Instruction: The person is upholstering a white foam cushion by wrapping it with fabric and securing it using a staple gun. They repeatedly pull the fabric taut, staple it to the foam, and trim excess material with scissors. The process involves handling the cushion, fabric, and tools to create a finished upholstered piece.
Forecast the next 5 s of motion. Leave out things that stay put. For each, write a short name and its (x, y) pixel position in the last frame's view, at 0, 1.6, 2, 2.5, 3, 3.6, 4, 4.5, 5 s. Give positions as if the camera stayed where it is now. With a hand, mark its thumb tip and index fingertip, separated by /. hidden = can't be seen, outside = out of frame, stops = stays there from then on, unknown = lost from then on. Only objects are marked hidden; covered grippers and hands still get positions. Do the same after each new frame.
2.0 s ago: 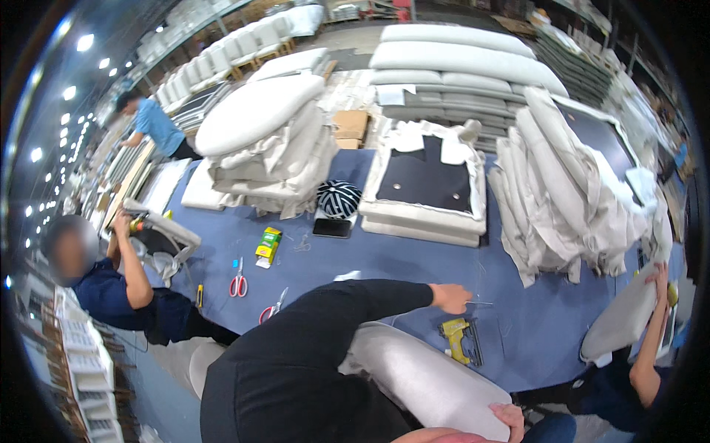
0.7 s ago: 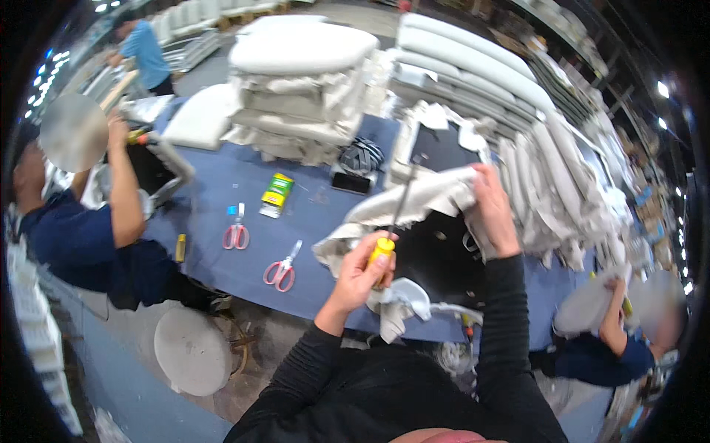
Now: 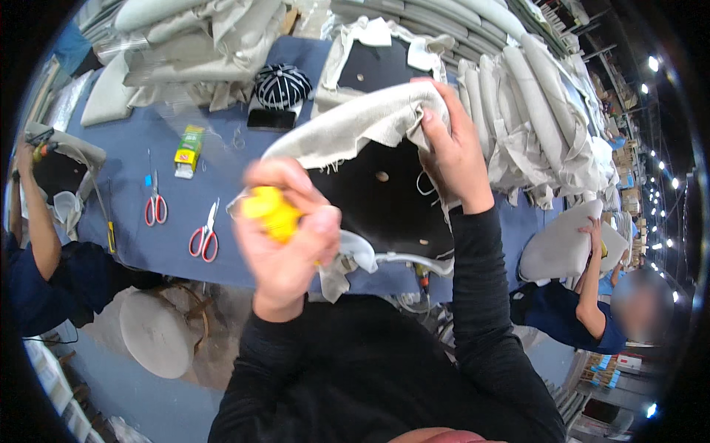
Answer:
fabric-covered seat cushion with black backing: (366, 183) (355, 182) (360, 186) (359, 204) (334, 206) (304, 191) (306, 183) (306, 172) (307, 169)
long yellow-handled screwdriver: (270, 210) (342, 217) (299, 203) (342, 202) (324, 223) (280, 205) (291, 195) (331, 185) (350, 181)
left hand: (327, 208)/(294, 166) (357, 250)/(343, 203) (325, 199)/(306, 197) (347, 237)/(337, 198) (311, 256)/(295, 238) (256, 235)/(251, 220) (269, 223)/(259, 197) (328, 201)/(314, 178) (344, 198)/(329, 171)
right hand: (423, 112)/(420, 87) (423, 134)/(418, 103) (405, 142)/(407, 102) (416, 145)/(419, 110) (401, 142)/(407, 108) (353, 118)/(364, 85) (354, 110)/(363, 76) (342, 120)/(348, 76) (370, 87)/(372, 70)

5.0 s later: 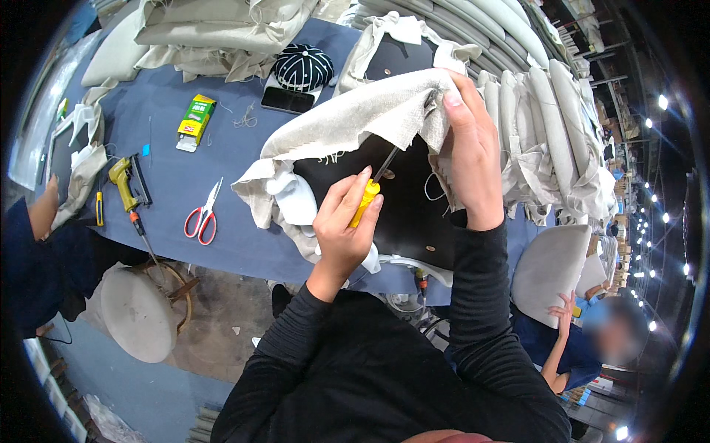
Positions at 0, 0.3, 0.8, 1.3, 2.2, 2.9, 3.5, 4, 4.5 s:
fabric-covered seat cushion with black backing: (355, 164) (352, 167) (314, 212) (371, 233) (458, 273) (493, 281) (488, 269) (481, 265) (489, 269)
long yellow-handled screwdriver: (376, 179) (378, 176) (366, 245) (238, 282) (250, 166) stops
left hand: (376, 198)/(367, 168) (373, 198)/(366, 168) (344, 244)/(354, 286) (224, 264)/(228, 271) (472, 258)/(485, 218) (513, 304)/(512, 291) (490, 288)/(489, 271) (484, 302)/(503, 267) (490, 307)/(513, 250)
right hand: (444, 95)/(440, 77) (438, 96)/(436, 77) (409, 185)/(404, 125) (514, 218)/(497, 157) (444, 263)/(479, 242) (485, 311)/(496, 306) (482, 304)/(490, 284) (466, 315)/(485, 295) (496, 305)/(497, 287)

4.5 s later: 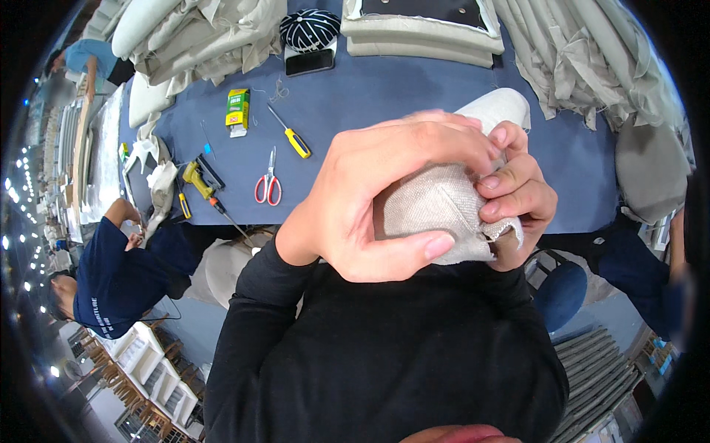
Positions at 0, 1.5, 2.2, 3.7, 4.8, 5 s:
fabric-covered seat cushion with black backing: (444, 188) (342, 159) (380, 176) (370, 187) (388, 208) (390, 206)
small flat beige block: hidden hidden hidden (446, 221) (484, 231) (472, 242)
left hand: (443, 241)/(475, 158) (206, 241)/(197, 176) (311, 217)/(250, 179) (412, 224)/(412, 167) (423, 253)/(442, 185) (424, 256)/(441, 188)
right hand: (472, 238)/(474, 213) (521, 166)/(525, 161) (458, 211)/(462, 199) (438, 200)/(455, 215) (486, 214)/(488, 230) (468, 225)/(485, 242)

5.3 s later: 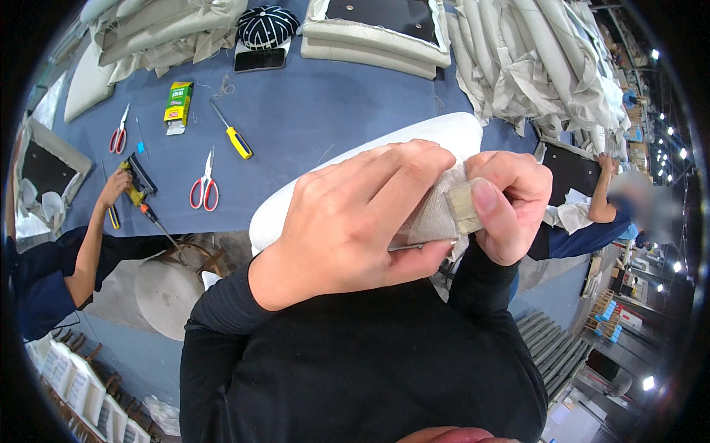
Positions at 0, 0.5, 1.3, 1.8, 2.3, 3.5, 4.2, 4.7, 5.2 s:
fabric-covered seat cushion with black backing: (388, 186) (381, 183) (349, 115) (371, 108) (382, 110) (394, 110) (394, 113) (396, 116) (359, 129)
yellow pneumatic staple gun: (429, 170) (429, 170) (429, 170) (429, 170) (424, 169) (507, 206) (502, 202) (505, 204) (438, 182)
small flat beige block: (465, 207) (468, 207) (386, 196) (418, 146) hidden hidden hidden hidden hidden
left hand: (419, 233)/(446, 159) (423, 233)/(448, 160) (323, 96)/(311, 43) (290, 123)/(269, 66) (358, 103)/(350, 44) (397, 101)/(392, 44) (388, 102)/(390, 45) (388, 105)/(389, 52) (364, 149)/(333, 75)
right hand: (469, 187)/(482, 211) (467, 188)/(487, 208) (389, 191)/(388, 203) (426, 151)/(417, 157) (421, 185)/(430, 167) (463, 170)/(470, 133) (453, 165)/(464, 134) (455, 172)/(461, 135) (427, 200)/(431, 185)

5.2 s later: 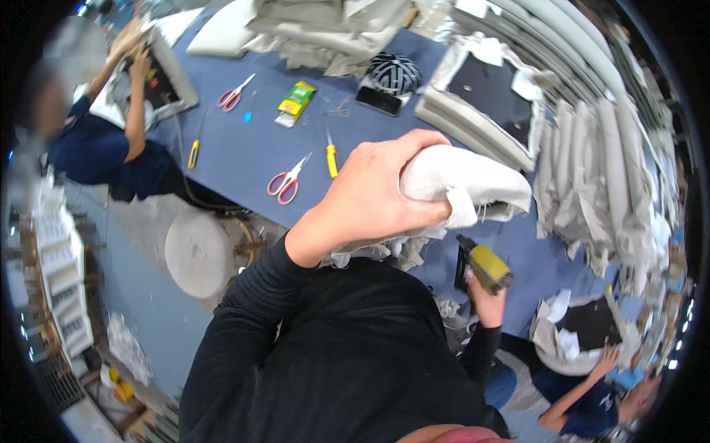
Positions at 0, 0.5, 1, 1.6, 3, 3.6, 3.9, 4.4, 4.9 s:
fabric-covered seat cushion with black backing: (444, 194) (390, 269) (437, 207) (465, 191) (452, 195) (476, 189) (479, 187) (476, 176) (484, 175)
long yellow-handled screwdriver: (331, 146) (331, 146) (331, 146) (331, 146) (323, 158) (452, 172) (456, 166) (445, 141) (467, 157)
left hand: (442, 210)/(442, 147) (324, 269)/(328, 242) (280, 153)/(300, 142) (484, 210)/(507, 172) (334, 179)/(343, 170) (422, 186)/(421, 166) (425, 184)/(436, 154) (401, 161)/(425, 129) (432, 174)/(445, 146)
right hand: (465, 281)/(474, 270) (449, 263)/(456, 255) (504, 252)/(515, 227) (516, 242)/(547, 221) (493, 179)/(520, 145) (530, 165)/(544, 133) (530, 162)/(543, 131) (524, 150)/(538, 120) (530, 156)/(547, 130)

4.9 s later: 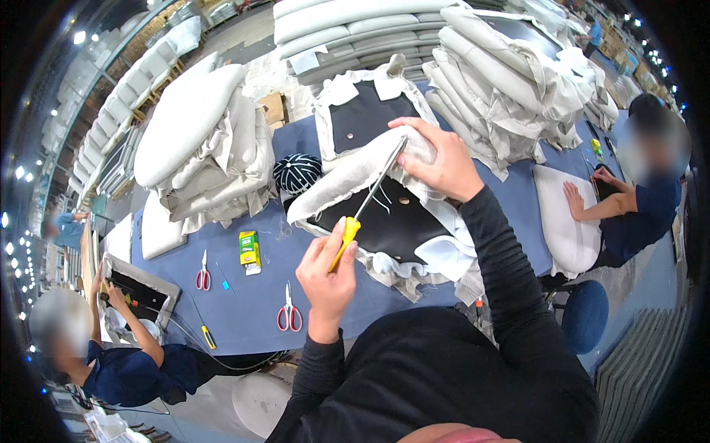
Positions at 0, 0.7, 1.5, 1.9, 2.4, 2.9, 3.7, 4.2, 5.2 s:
fabric-covered seat cushion with black backing: (383, 210) (385, 211) (390, 202) (383, 198) (382, 194) (389, 201) (383, 206) (388, 203) (393, 208)
long yellow-handled screwdriver: (358, 214) (327, 210) (370, 213) (375, 208) (381, 206) (369, 201) (374, 212) (387, 213) (392, 215)
left hand: (351, 244)/(340, 220) (316, 248)/(318, 213) (370, 236)/(362, 218) (371, 228)/(361, 208) (377, 228)/(368, 209) (366, 224)/(358, 204) (370, 234)/(361, 213) (377, 235)/(379, 218) (389, 241)/(385, 228)
right hand: (400, 162)/(396, 128) (401, 164)/(392, 130) (409, 162)/(401, 126) (406, 158)/(399, 120) (412, 136)/(399, 117) (417, 145)/(402, 125) (422, 146)/(406, 126) (424, 144)/(409, 126) (428, 150)/(414, 129)

